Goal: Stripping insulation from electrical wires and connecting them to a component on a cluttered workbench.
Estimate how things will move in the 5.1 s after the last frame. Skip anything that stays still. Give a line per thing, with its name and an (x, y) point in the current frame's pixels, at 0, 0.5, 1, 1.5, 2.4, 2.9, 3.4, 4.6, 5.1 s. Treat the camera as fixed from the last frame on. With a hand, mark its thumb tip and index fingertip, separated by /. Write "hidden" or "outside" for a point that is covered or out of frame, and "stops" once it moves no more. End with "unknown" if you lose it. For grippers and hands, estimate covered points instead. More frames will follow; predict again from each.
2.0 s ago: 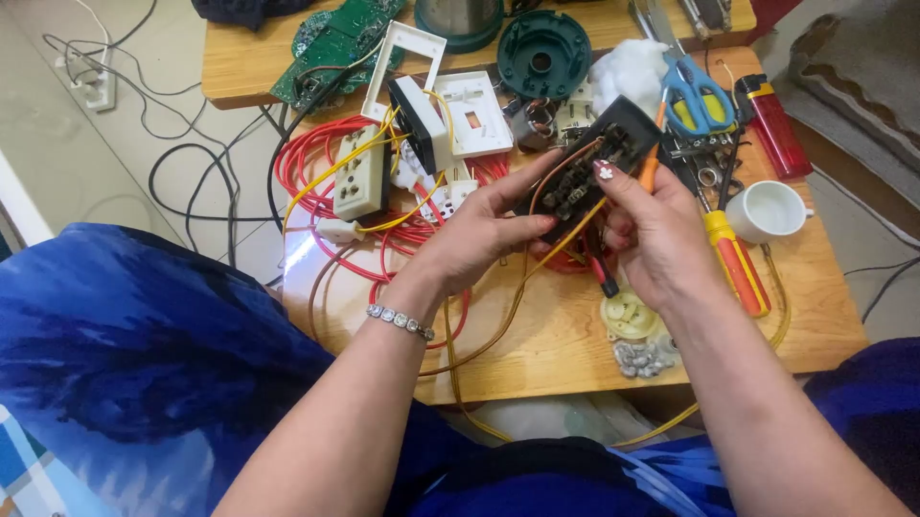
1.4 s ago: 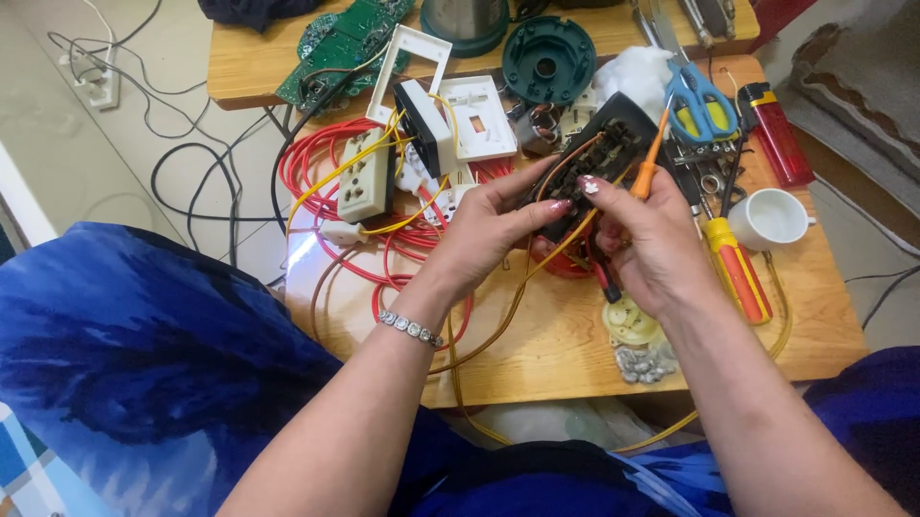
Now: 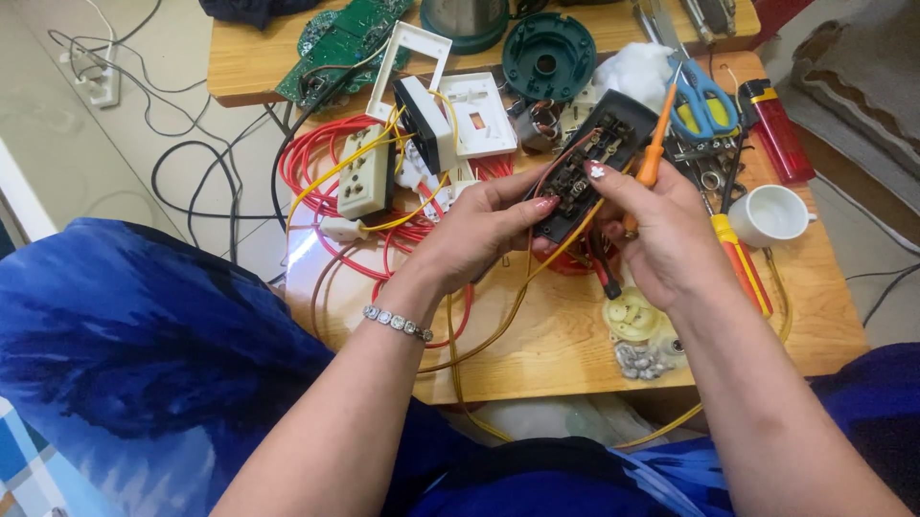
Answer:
black power strip body: (594, 161) (592, 160) (591, 160) (597, 164) (580, 168) (581, 166) (582, 166) (586, 162) (506, 132)
small orange screwdriver: (653, 152) (653, 148) (653, 150) (649, 156) (628, 159) (635, 158) (634, 158) (642, 159) (603, 150)
yellow and brown twin cable: (523, 287) (521, 288) (523, 288) (525, 291) (526, 292) (526, 288) (521, 285) (526, 285) (500, 270)
left hand: (548, 209)/(553, 172) (542, 184)/(553, 166) (541, 185)/(552, 164) (555, 201)/(555, 169) (539, 190)/(545, 181) (541, 181)/(547, 175) (550, 195)/(547, 168) (557, 227)/(553, 168) (504, 159)/(487, 136)
right hand: (583, 171)/(609, 167) (580, 167)/(606, 164) (581, 170)/(606, 166) (562, 181)/(596, 166) (555, 186)/(581, 173) (569, 187)/(598, 177) (571, 189)/(597, 176) (573, 188)/(604, 174) (601, 171)/(601, 167)

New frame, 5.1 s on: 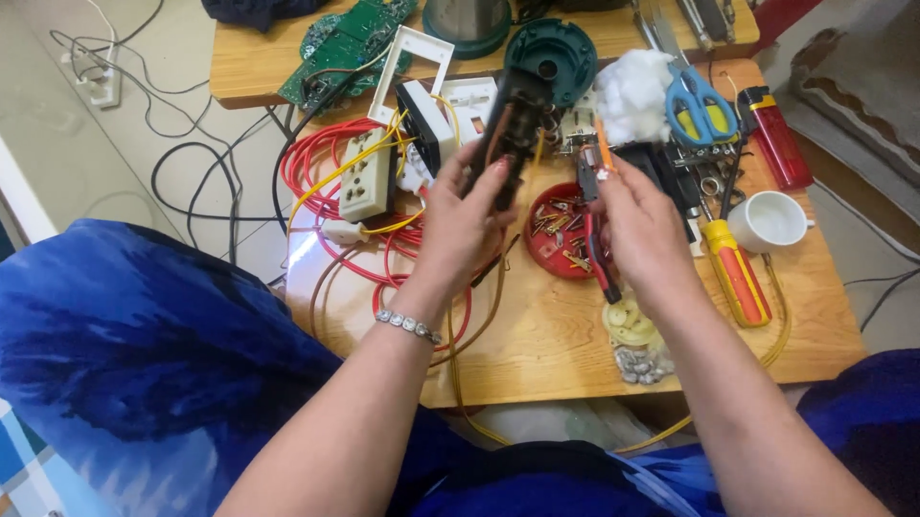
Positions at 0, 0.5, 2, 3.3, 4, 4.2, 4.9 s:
black power strip body: (509, 136) (521, 141) (529, 150) (526, 152) (526, 150) (528, 151) (517, 134)
small orange screwdriver: (605, 155) (564, 200) (559, 204) (565, 206) (584, 208) (578, 210) (616, 204)
left hand: (507, 162)/(490, 140) (520, 181)/(497, 144) (527, 197)/(506, 161) (526, 199)/(507, 162) (527, 200)/(506, 165) (528, 199)/(508, 166) (516, 153)/(506, 141)
right hand: (603, 175)/(602, 172) (579, 218)/(566, 202) (572, 221)/(566, 204) (586, 215)/(570, 219) (591, 223)/(579, 197) (578, 226)/(571, 201) (612, 225)/(616, 198)

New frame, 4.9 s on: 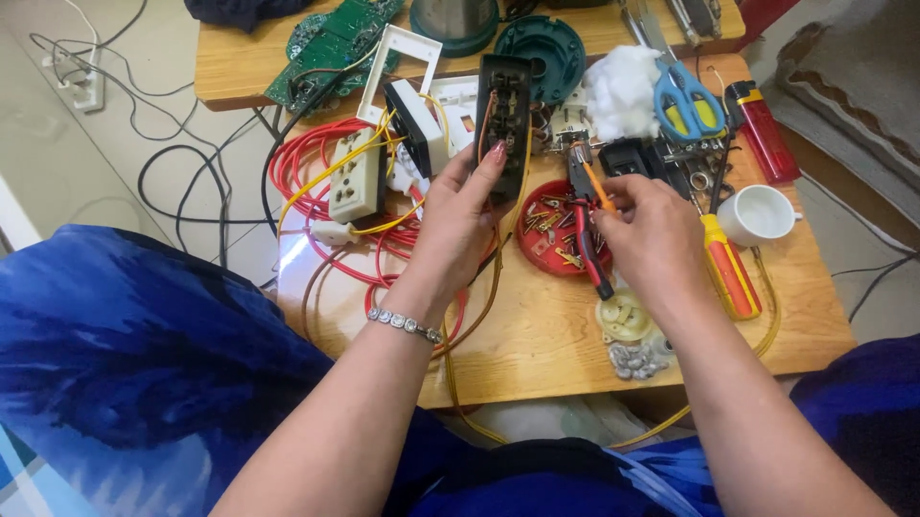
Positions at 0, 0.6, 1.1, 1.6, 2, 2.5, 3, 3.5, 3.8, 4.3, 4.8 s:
black power strip body: (503, 129) (491, 130) (473, 132) (476, 134) (480, 138) (508, 138) (490, 145) (503, 146) (499, 149) (513, 147) (501, 160)
small orange screwdriver: (604, 198) hidden hidden hidden hidden (605, 280) stops
yellow and brown twin cable: (499, 261) (500, 260) (495, 263) (490, 265) (494, 264) (496, 264) (496, 266) (499, 265) (506, 266) (511, 271) (508, 279)
left hand: (503, 149)/(493, 137) (507, 154)/(491, 140) (484, 151)/(473, 142) (492, 152)/(477, 147) (489, 152)/(474, 145) (509, 159)/(494, 142) (490, 153)/(478, 144) (503, 147)/(498, 137) (495, 154)/(482, 142) (506, 154)/(492, 138) (518, 208)/(475, 157)
right hand: (600, 220)/(604, 192) (523, 194)/(539, 182) (550, 218)/(556, 197) (531, 218)/(537, 202) (539, 209)/(548, 190) (540, 155)/(554, 153) (558, 170)/(557, 152) (558, 171)/(554, 151) (567, 161)/(564, 151) (554, 160)/(551, 152) (560, 196)/(544, 178)

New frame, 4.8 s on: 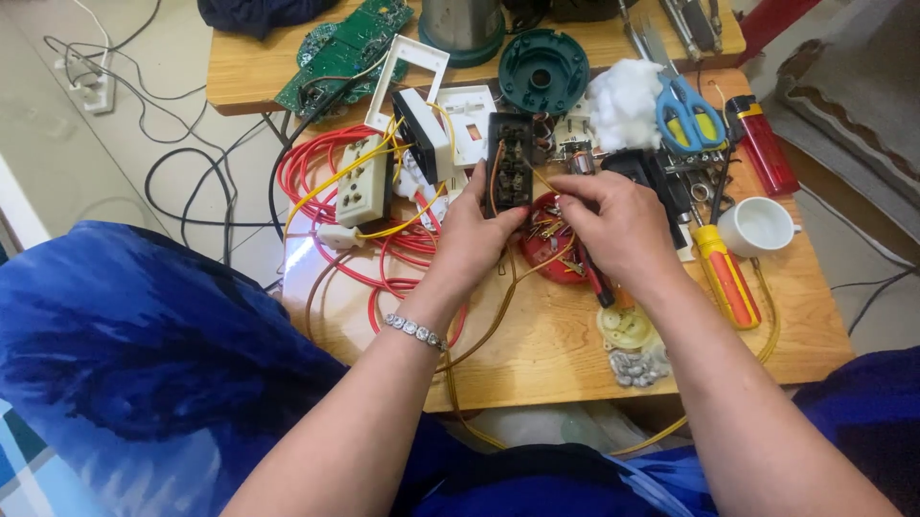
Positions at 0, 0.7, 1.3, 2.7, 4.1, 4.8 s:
yellow and brown twin cable: (515, 283) (512, 284) (517, 284) (529, 288) (535, 289) (532, 280)
left hand: (526, 213)/(484, 162) (536, 204)/(496, 157) (488, 159)/(492, 157) (497, 176)/(491, 149) (521, 172)/(512, 140) (499, 157)/(504, 156)
right hand: (568, 202)/(553, 184) (567, 201)/(549, 184) (572, 199)/(548, 177) (576, 196)/(552, 181) (571, 186)/(552, 171) (591, 175)/(579, 171)

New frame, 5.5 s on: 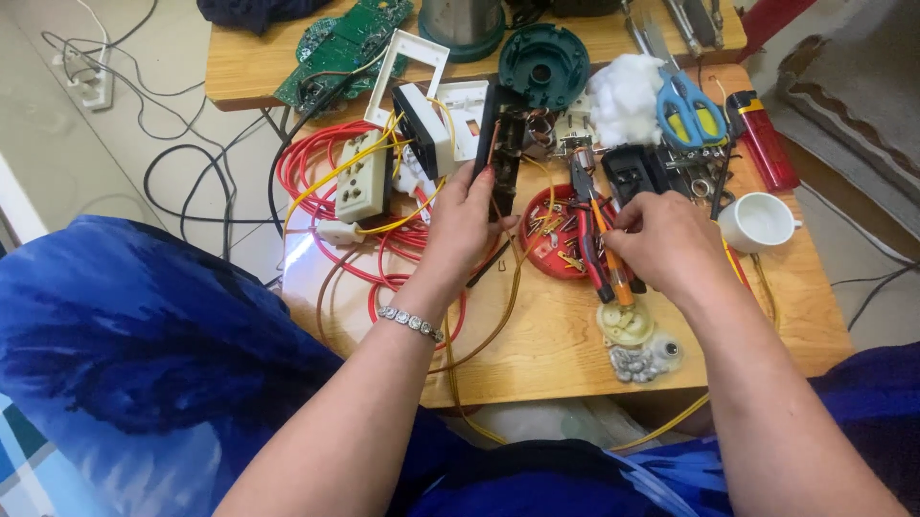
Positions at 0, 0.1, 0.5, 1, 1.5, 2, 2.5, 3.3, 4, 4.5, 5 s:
black power strip body: (502, 151) (499, 154) (503, 156) (511, 152) (512, 153) (516, 148) (520, 152) (528, 157) (523, 156) (531, 149) (554, 165)
small orange screwdriver: (612, 258) (614, 264) (619, 235) (606, 190) (570, 208) (561, 191) (563, 196) (566, 198) (568, 205) (604, 223) (587, 239)
left hand: (489, 169)/(488, 156) (485, 171)/(487, 160) (482, 171)/(488, 161) (489, 174)/(492, 161) (493, 176)/(492, 161) (494, 174)/(495, 157) (497, 179)/(498, 162) (506, 184)/(501, 164) (500, 181)/(498, 164) (485, 150)/(496, 143) (513, 157)/(527, 158)
right hand: (612, 239)/(625, 235) (613, 244)/(624, 236) (615, 239)/(631, 231) (611, 179)/(601, 165) (578, 227)/(574, 207) (580, 209)/(575, 196) (583, 215)/(579, 199) (593, 207)/(579, 202) (585, 225)/(578, 199) (608, 201)/(630, 187) (592, 195)/(583, 175)

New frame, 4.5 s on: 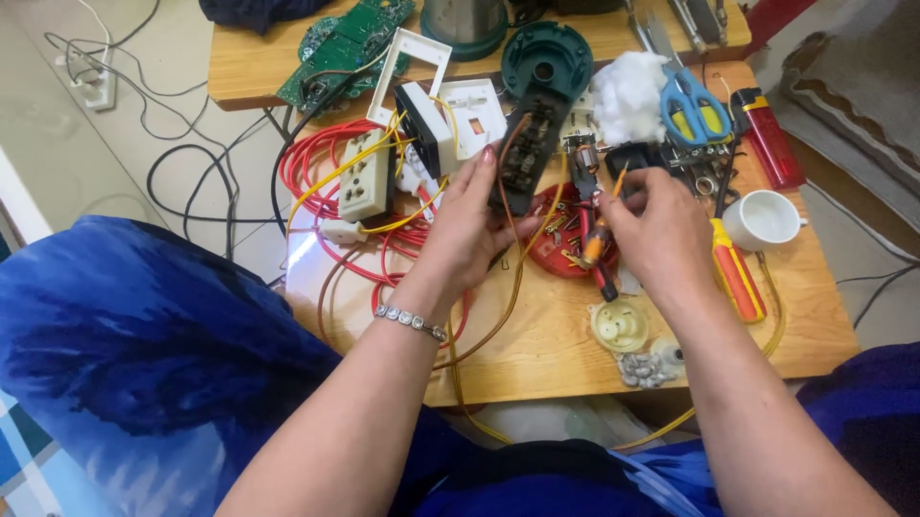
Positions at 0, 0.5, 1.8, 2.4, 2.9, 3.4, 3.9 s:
black power strip body: (530, 149) (554, 165) (534, 158) (528, 154) stops
small orange screwdriver: (604, 223) (587, 239) (580, 248) stops
left hand: (485, 150)/(495, 144) (512, 157)/(526, 158) (498, 143)/(508, 156) (505, 162)/(503, 149) (516, 154)/(509, 154) (518, 161)/(509, 153) (520, 162)/(512, 152)
right hand: (608, 201)/(629, 187) (591, 195)/(582, 175) (571, 187)/(557, 172) (580, 184)/(551, 178) (573, 190)/(554, 172) (566, 174)/(550, 158) (559, 170)/(547, 156)

